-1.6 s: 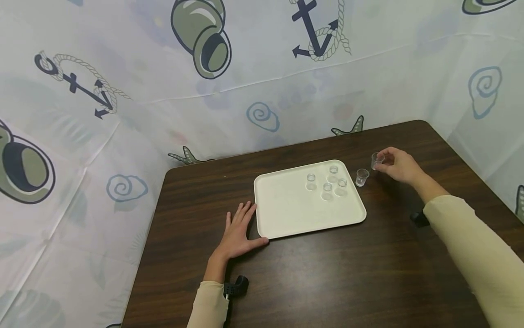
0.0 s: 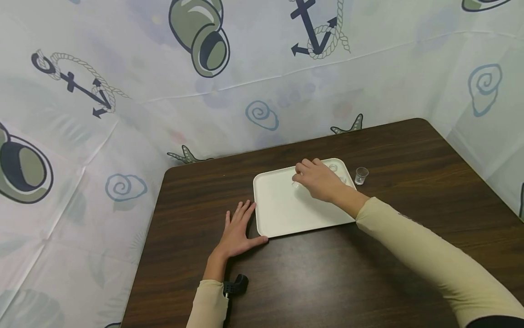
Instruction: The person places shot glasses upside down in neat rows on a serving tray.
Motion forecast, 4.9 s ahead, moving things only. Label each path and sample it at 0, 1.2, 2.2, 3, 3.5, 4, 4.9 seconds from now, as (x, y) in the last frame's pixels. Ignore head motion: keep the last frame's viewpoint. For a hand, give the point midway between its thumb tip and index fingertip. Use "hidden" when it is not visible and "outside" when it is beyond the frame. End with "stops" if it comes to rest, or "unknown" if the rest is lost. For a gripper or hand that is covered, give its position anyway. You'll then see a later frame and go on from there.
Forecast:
clear shot glass: (361, 176) (361, 176) (361, 176) (361, 176) (360, 176) (363, 174) (340, 155)
right hand: (293, 180) (290, 190) (330, 148) (354, 179) (352, 178) (354, 177) (334, 158)

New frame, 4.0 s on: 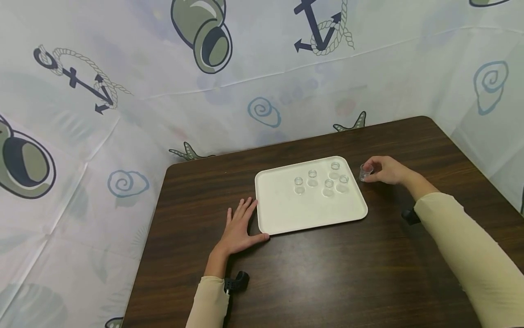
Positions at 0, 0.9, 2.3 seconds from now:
clear shot glass: (365, 172) (342, 152) hidden
right hand: (356, 175) (337, 155) (310, 193)

